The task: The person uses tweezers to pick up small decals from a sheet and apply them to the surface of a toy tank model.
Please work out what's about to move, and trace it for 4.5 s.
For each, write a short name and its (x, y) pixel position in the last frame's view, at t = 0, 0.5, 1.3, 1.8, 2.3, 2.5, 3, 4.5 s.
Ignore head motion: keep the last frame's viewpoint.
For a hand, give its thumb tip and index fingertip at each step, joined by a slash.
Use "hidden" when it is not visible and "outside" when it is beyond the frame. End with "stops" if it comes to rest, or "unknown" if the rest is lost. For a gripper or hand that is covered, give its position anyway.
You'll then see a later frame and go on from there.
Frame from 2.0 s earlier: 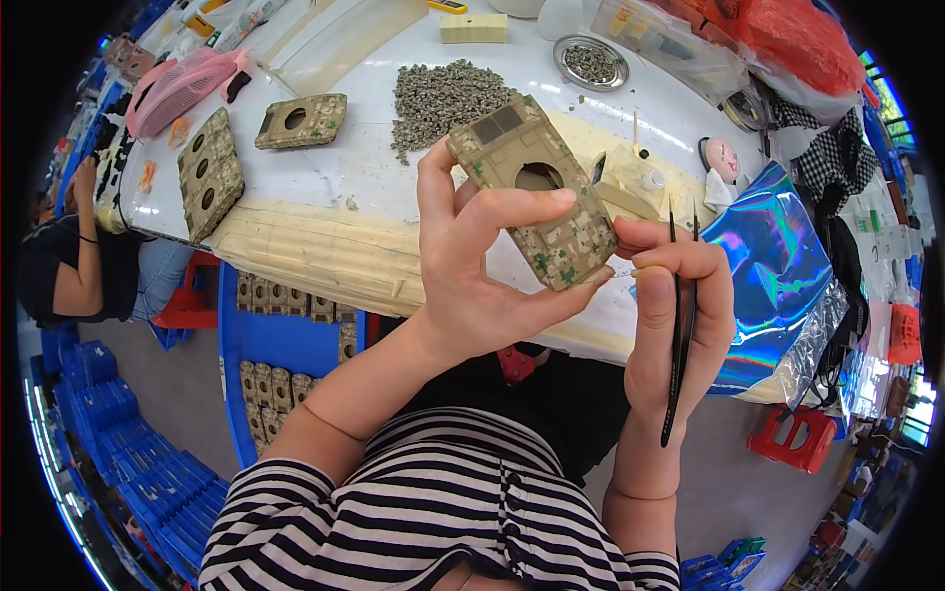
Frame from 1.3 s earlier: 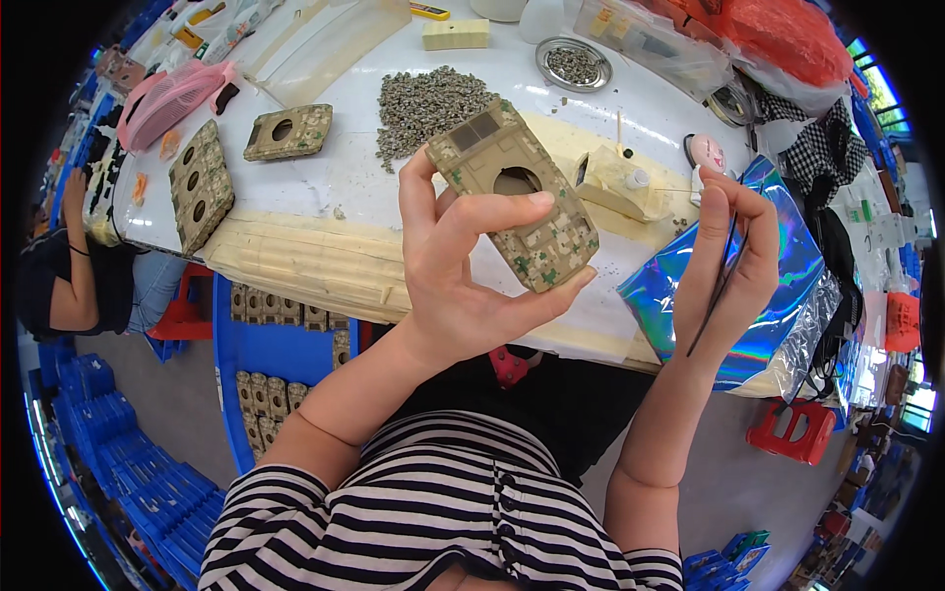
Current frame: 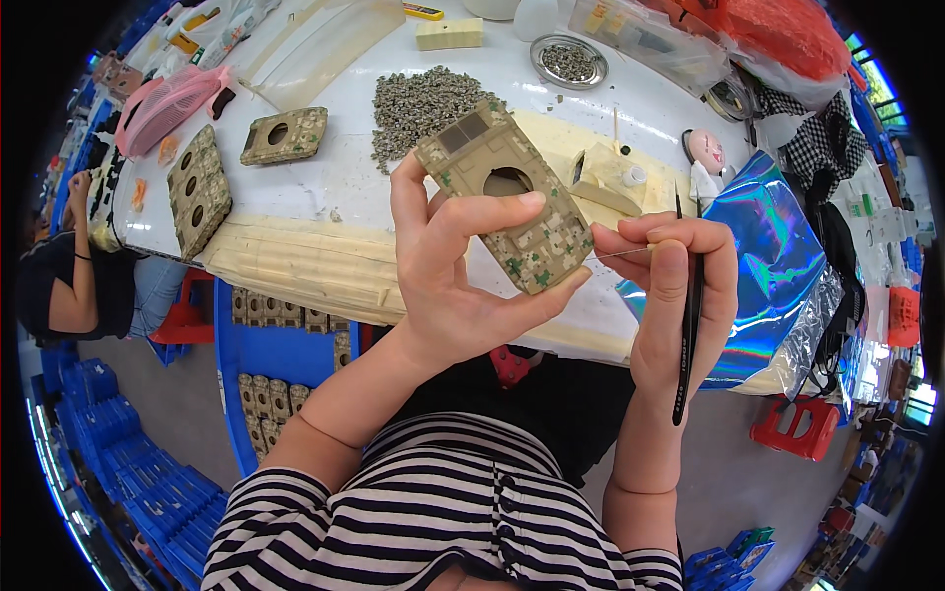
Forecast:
black tweezers: (690, 313) (683, 284) (672, 248) (674, 322) (664, 326) (664, 325) (664, 325) (675, 322)
thin glue applicator needle: (629, 251) hidden hidden (609, 271) (601, 275) (600, 274) (600, 274) (611, 264)

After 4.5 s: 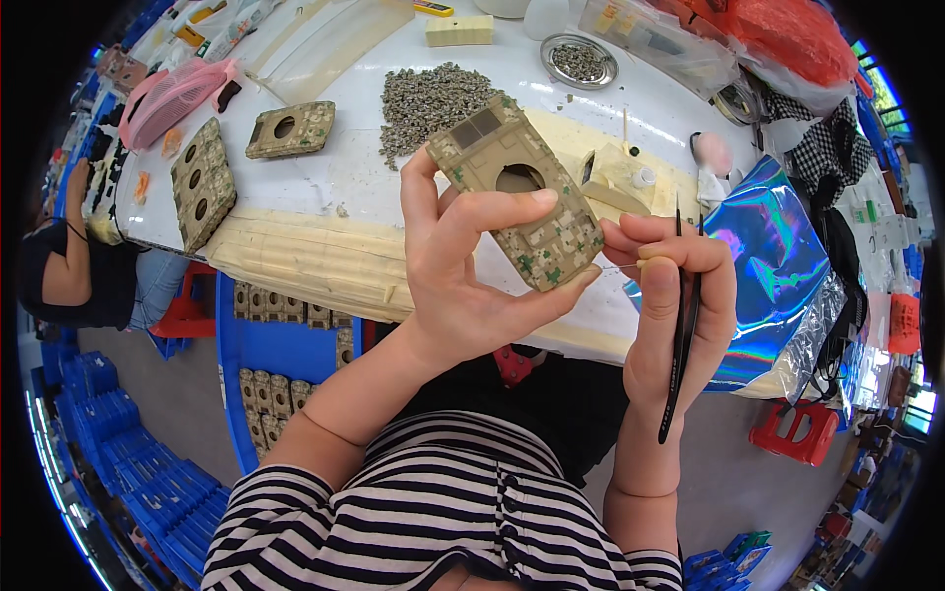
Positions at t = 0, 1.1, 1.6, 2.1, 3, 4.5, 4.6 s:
camouflage toy tank hull: (517, 192) (515, 191) (525, 191) (543, 213) (564, 237) (550, 210) (550, 210)
black tweezers: (684, 325) (737, 294) (682, 244) (694, 363) (669, 379) (690, 243) (693, 249)
thin glue applicator needle: (623, 266) hidden hidden (660, 179) (660, 179) hidden hidden
left hand: (575, 268)/(554, 198) (571, 270)/(555, 196) (575, 281)/(553, 192) (579, 310)/(576, 221) (581, 335)/(590, 252) (586, 299)/(571, 208) (586, 300)/(570, 209)
right hand: (651, 257)/(649, 249) (724, 194)/(721, 199) (663, 179)/(681, 172) (651, 299)/(674, 292) (606, 366)/(654, 286) (663, 181)/(676, 172) (672, 179)/(683, 175)

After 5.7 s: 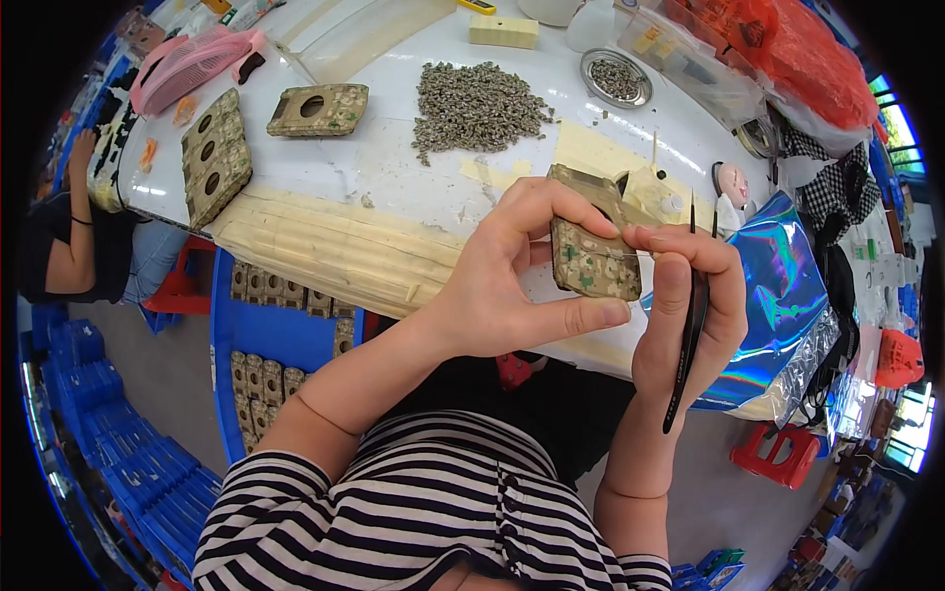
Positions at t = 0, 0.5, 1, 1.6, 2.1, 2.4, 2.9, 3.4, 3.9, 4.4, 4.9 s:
black tweezers: (694, 318) (709, 315) (704, 271) (700, 368) (694, 351) (689, 349) (690, 348) (690, 348) (691, 348) (693, 347) (688, 358)
thin glue applicator needle: hidden (647, 251) (668, 231) (690, 210) stops
right hand: (655, 251)/(658, 243) (684, 245)/(677, 237) (692, 201)/(708, 202) (678, 341)/(700, 308) (665, 324)/(669, 316) (662, 326)/(664, 315) (660, 319)/(665, 315) (660, 318)/(665, 312) (660, 319)/(664, 313) (668, 320)/(668, 312) (655, 330)/(660, 324)

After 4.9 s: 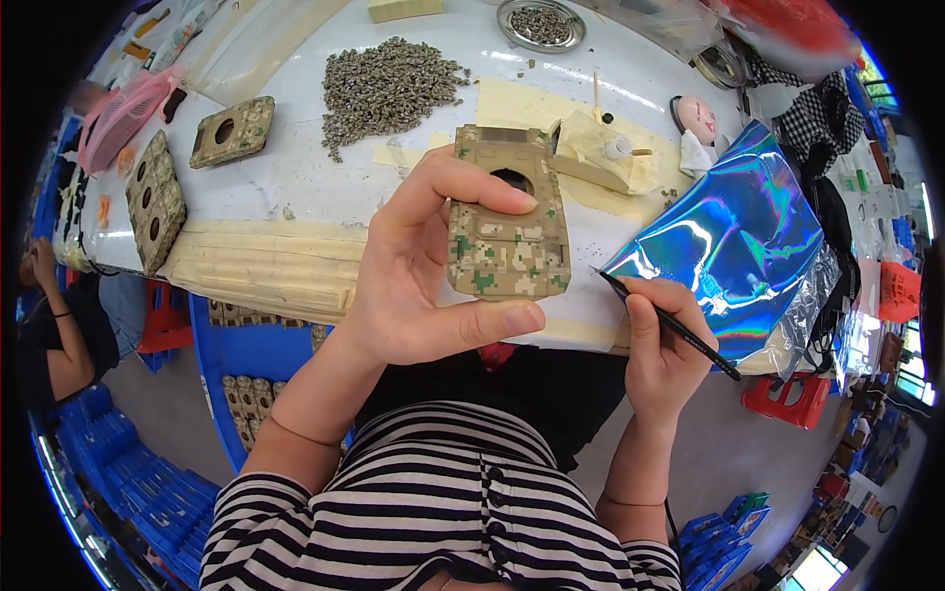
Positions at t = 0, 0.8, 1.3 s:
black tweezers: (667, 322) (662, 301) (651, 289)
right hand: (625, 295)/(631, 288) (615, 287)/(607, 257) (592, 280)/(596, 245)

